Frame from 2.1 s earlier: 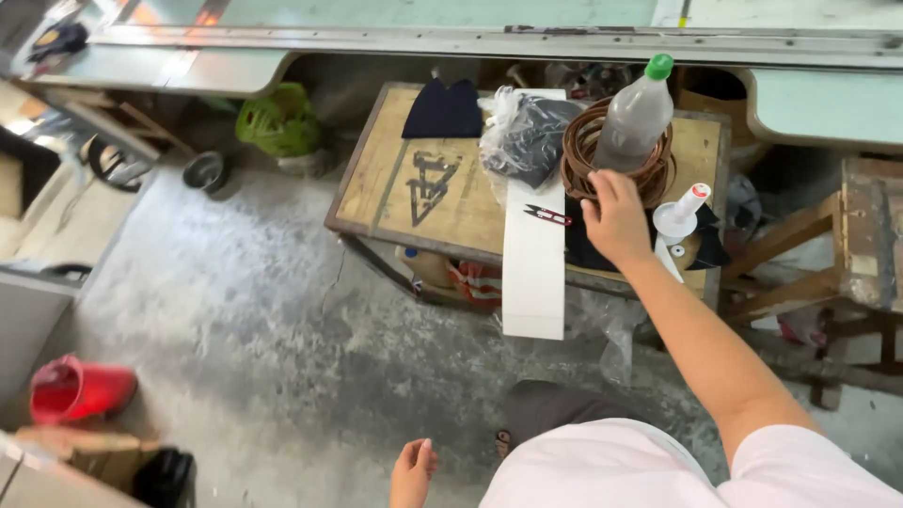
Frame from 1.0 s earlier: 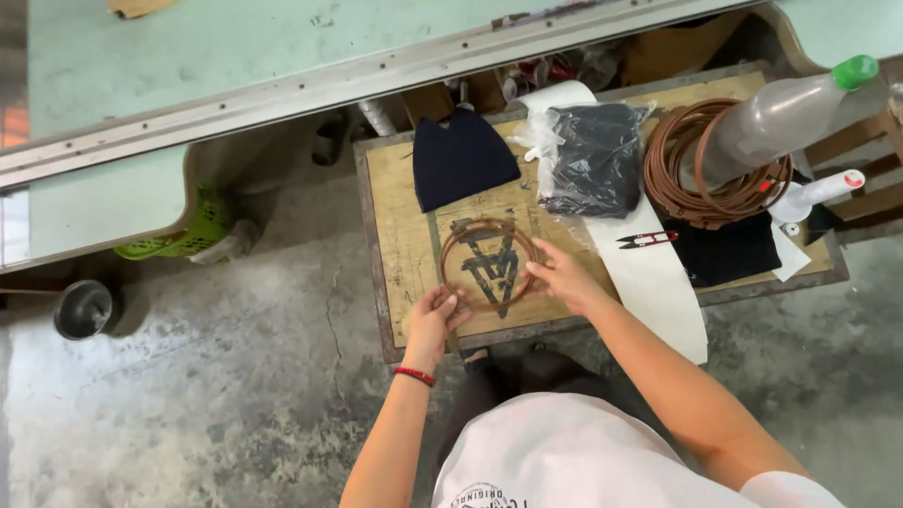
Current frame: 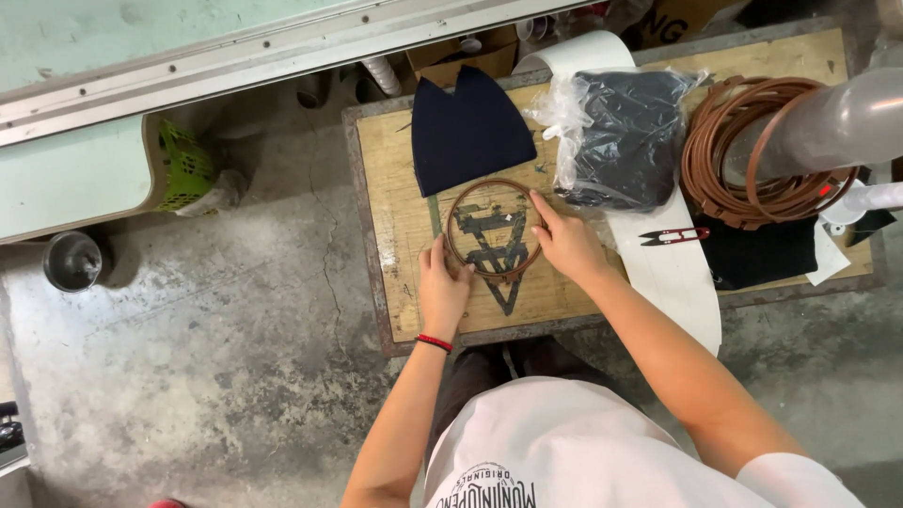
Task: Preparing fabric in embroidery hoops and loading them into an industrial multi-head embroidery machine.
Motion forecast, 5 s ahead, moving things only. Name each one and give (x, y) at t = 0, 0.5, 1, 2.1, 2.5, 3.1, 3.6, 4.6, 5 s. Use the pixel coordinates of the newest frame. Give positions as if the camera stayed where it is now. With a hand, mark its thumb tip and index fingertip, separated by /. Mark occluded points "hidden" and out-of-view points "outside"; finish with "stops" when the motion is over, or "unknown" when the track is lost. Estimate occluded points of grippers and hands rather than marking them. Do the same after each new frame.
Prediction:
brown inner embroidery hoop ring: (495, 229) (494, 229) (611, 171) (599, 182) (598, 180) (598, 180) (598, 180) (604, 172) (498, 229)
navy notched fabric piece: (468, 133) (468, 133) (468, 133) (473, 124) (461, 123) (500, 256) (497, 244) stops
left hand: (473, 267)/(442, 237) (468, 265)/(442, 235) (464, 182)/(459, 158) (509, 132)/(525, 128) (521, 151)/(525, 153) (454, 238)/(446, 238) (454, 247)/(441, 240) (451, 243)/(439, 240) (447, 244)/(438, 242)
right hand: (535, 232)/(530, 194) (539, 232)/(534, 197) (659, 184)/(681, 152) (628, 250)/(627, 228) (606, 242)/(610, 210) (540, 258)/(552, 225) (543, 245)/(557, 204) (591, 223)/(592, 226) (516, 260)/(525, 271)

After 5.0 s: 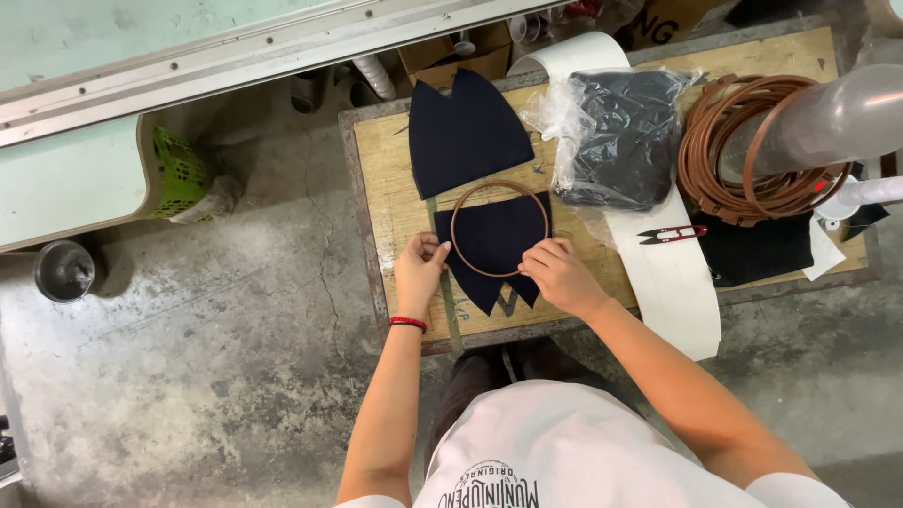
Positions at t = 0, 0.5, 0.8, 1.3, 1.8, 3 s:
left hand: (448, 245)/(439, 244) (448, 236)/(445, 214) (450, 235)/(446, 212) (461, 235)/(453, 210) (479, 236)/(454, 213) (450, 259)/(429, 246)
right hand: (518, 261)/(527, 272) (531, 215)/(534, 190) (531, 218)/(533, 191) (512, 228)/(518, 195) (512, 234)/(512, 202) (659, 254)/(660, 233)

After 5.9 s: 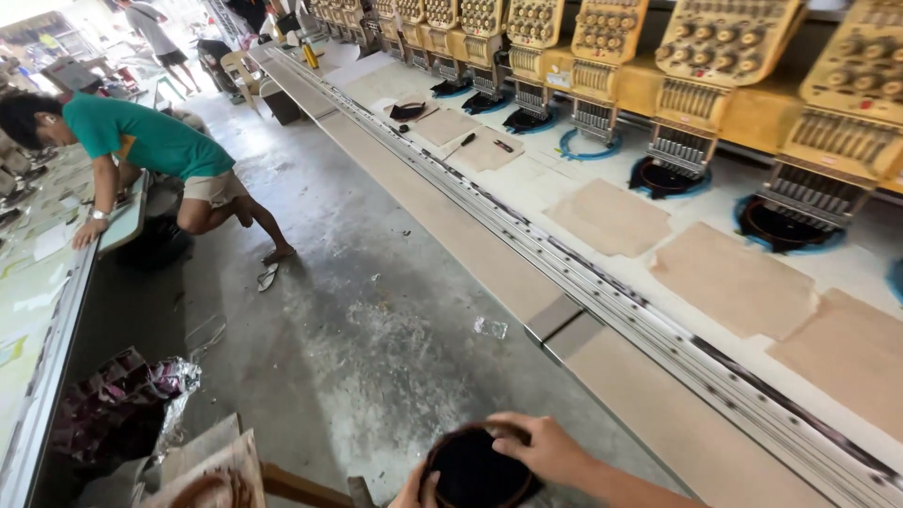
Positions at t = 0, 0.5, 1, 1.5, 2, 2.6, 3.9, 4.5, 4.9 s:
brown outer embroidery hoop ring: (480, 467) (410, 292) (350, 235) (458, 160) (494, 153) stops
brown inner embroidery hoop ring: (480, 467) (409, 291) (349, 234) (458, 159) (493, 152) stops
navy notched fabric piece: (477, 471) (410, 299) (350, 239) (453, 165) (491, 155) stops
red-handled thread snips: hidden (440, 262) (361, 200) (396, 148) (421, 109) (413, 94) (430, 111) (435, 114) (441, 89)
left hand: (435, 470)/(430, 453) (415, 325)/(387, 320) (346, 248)/(324, 257) (363, 174)/(370, 176) (361, 148)/(369, 143) (384, 126)/(391, 123) (467, 61)/(466, 62) (456, 110)/(459, 111) (456, 107)/(457, 108)
right hand: (495, 444)/(488, 420) (424, 284)/(427, 284) (356, 224)/(364, 217) (437, 160)/(443, 165) (436, 131)/(444, 126) (426, 122)/(428, 112) (439, 135)/(440, 133) (444, 135)/(444, 138) (450, 109)/(454, 111)

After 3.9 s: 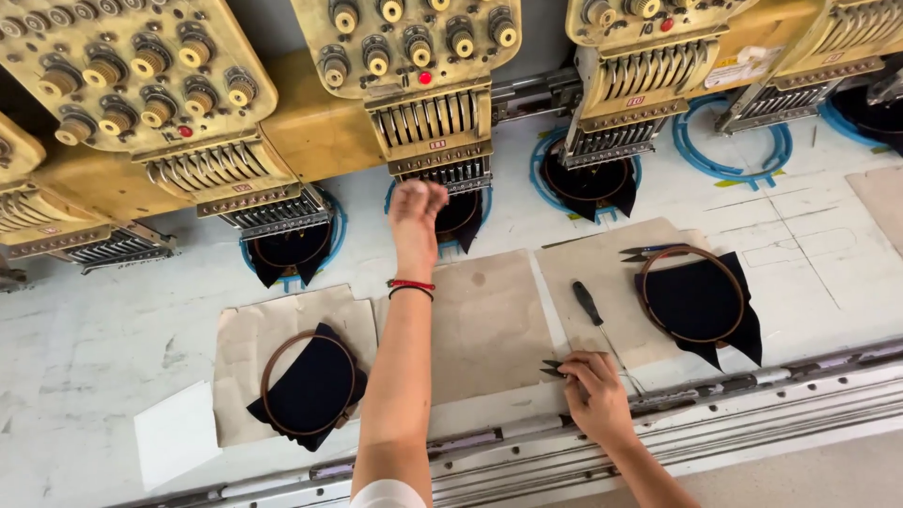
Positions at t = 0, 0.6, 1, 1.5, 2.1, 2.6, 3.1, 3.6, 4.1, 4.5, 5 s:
red-handled thread snips: (564, 371) (548, 359) (468, 299) (471, 289) (475, 276) stops
thin pale embroidery thread: hidden (445, 244) (445, 242) (448, 240) (453, 191) hidden hidden hidden hidden hidden hidden
left hand: (425, 186)/(423, 190) (453, 287)/(453, 284) (450, 285)/(451, 282) (454, 286)/(457, 284) (441, 204)/(449, 199) (444, 195)/(444, 198) (443, 225)/(447, 223) (440, 206)/(450, 197) stops
right hand: (572, 376)/(560, 369) (561, 361)/(557, 363) (470, 303)/(471, 295) (483, 303)/(468, 276) (454, 183)/(455, 184) (450, 184)/(453, 186) (446, 216)/(444, 216) (450, 204)/(450, 206) stops

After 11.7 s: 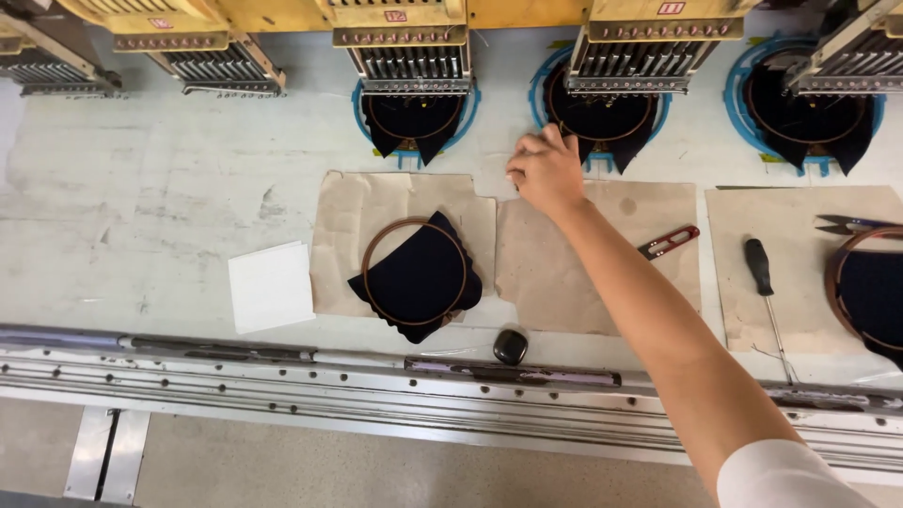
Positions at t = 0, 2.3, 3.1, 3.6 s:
red-handled thread snips: (665, 244) outside outside outside
right hand: (509, 174)/(509, 170) outside outside outside

